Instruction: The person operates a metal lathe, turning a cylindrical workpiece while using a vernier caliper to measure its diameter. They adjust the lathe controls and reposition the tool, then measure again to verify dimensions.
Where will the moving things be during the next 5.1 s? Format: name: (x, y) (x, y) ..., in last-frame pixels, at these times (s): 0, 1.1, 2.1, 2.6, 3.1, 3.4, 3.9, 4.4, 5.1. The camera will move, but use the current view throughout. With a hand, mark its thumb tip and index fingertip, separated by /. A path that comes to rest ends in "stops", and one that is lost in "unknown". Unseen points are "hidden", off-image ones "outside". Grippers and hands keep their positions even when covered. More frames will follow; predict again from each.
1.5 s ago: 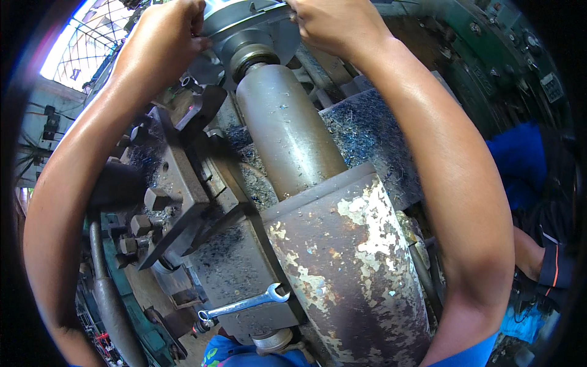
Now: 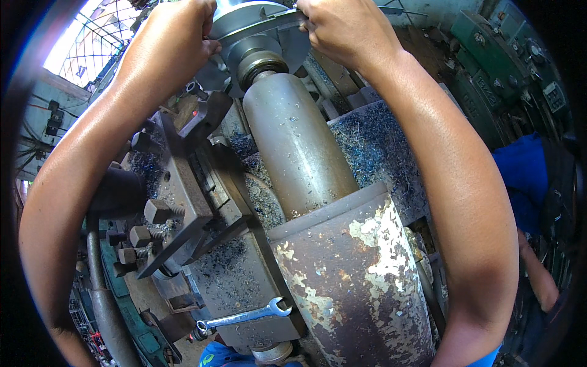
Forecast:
left hand: (209, 44)/(194, 35) (210, 42)/(195, 36) (208, 41)/(194, 37) (211, 38)/(194, 29) (213, 32)/(198, 19) (218, 25)/(203, 13) (212, 41)/(196, 26) (212, 37)/(196, 23) (210, 33)/(194, 23)

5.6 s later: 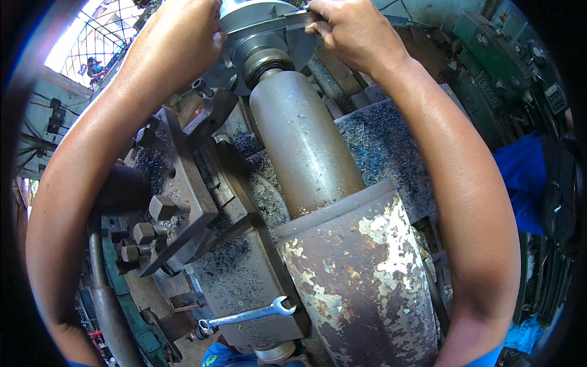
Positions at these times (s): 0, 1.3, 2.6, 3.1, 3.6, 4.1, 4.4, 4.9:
steel vernier caliper: (279, 22) (274, 35) (275, 38) (282, 26) (265, 13) stops
left hand: (215, 33)/(202, 33) (207, 47)/(200, 44) (210, 49)/(199, 42) (199, 37)/(201, 31) (176, 19)/(182, 14) (173, 20)/(180, 14) (184, 16)/(194, 12) (177, 17)/(185, 13)
right hand: (313, 22)/(316, 20) (311, 32)/(309, 36) (305, 36)/(306, 31) (320, 27)/(316, 17) (307, 30)/(311, 21) (311, 30)/(316, 21) stops

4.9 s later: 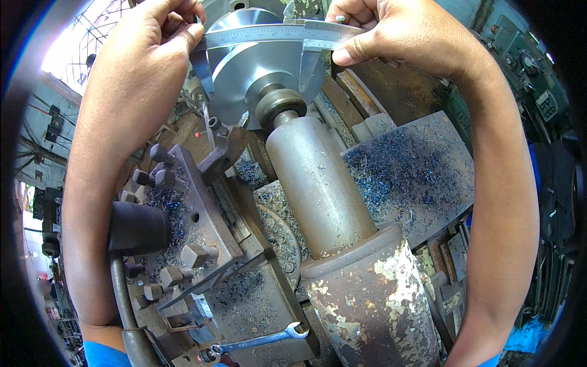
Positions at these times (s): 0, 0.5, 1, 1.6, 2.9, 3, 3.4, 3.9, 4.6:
steel vernier caliper: (284, 34) (284, 30) (293, 46) outside (244, 363) (245, 361) (239, 359) stops
dark carriage handwheel: hidden hidden hidden hidden (178, 237) (178, 237) (178, 237) (178, 237) (202, 246)
thin red-tipped control lever: hidden hidden hidden hidden (286, 357) (286, 357) (299, 348) hidden hidden
left hand: (194, 30)/(202, 28) (191, 22)/(198, 17) (217, 49)/(209, 46) outside (251, 353)/(252, 344) (252, 355)/(252, 345) (186, 356)/(189, 343) (173, 213)/(175, 212) (205, 228)/(200, 222)
right hand: (343, 62)/(339, 48) (348, 56)/(347, 39) (345, 45)/(339, 38) outside (303, 365)/(311, 363) (297, 360)/(310, 360) (277, 338)/(307, 344) (262, 334)/(281, 340) (175, 287)/(195, 285)

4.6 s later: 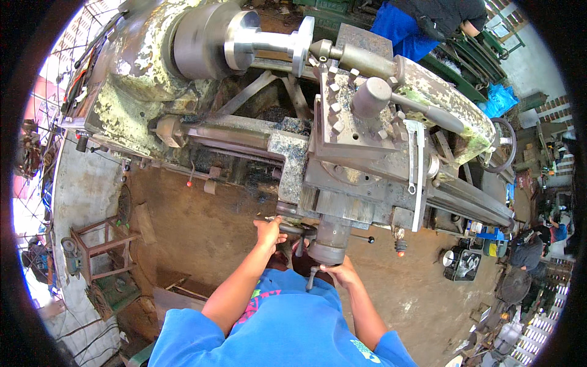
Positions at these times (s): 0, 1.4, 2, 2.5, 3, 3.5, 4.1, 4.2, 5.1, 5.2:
dark carriage handwheel: (292, 227) (283, 238) (284, 235) (285, 234) stops
cross-slide dial with crank handle: (327, 252) (326, 238) (327, 240) (326, 246) (325, 241) (326, 240) (326, 244) stops
left hand: (278, 216)/(266, 222) (260, 208)/(268, 221) (263, 220)/(261, 223) stops
right hand: (319, 267)/(322, 252) (313, 256)/(351, 241) (315, 259)/(352, 242) (329, 262)/(345, 242) (314, 261)/(352, 240) (314, 258)/(349, 239) (316, 259)/(347, 239) stops

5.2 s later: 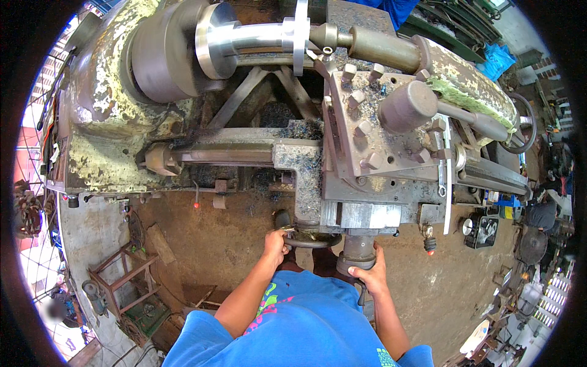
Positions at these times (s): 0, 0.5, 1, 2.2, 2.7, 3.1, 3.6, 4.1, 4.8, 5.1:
left hand: (285, 232)/(285, 235) (284, 231)/(285, 235) (285, 232)/(284, 236) (284, 231)/(286, 235) (284, 231)/(285, 234) (284, 231)/(285, 233) (284, 230)/(281, 228) (280, 226)/(280, 223) (288, 232)/(286, 234) (288, 231)/(285, 234)

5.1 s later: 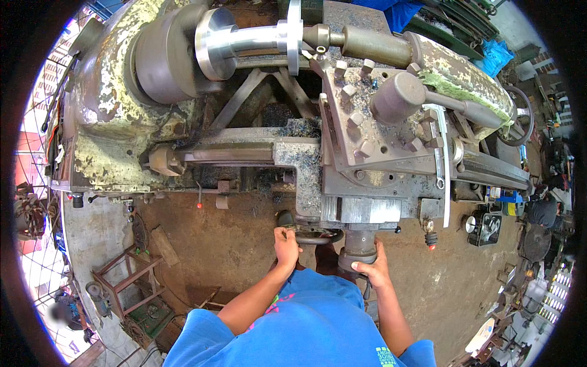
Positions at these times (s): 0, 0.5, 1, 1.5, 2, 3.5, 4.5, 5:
left hand: (289, 229)/(287, 232) (289, 229)/(287, 232) (296, 231)/(273, 232) (289, 231)/(284, 233) stops
right hand: (353, 265)/(368, 237) (353, 265)/(366, 240) (398, 228)/(394, 228) (396, 227)/(390, 230) (388, 221)/(384, 229) (433, 211)/(437, 214) stops

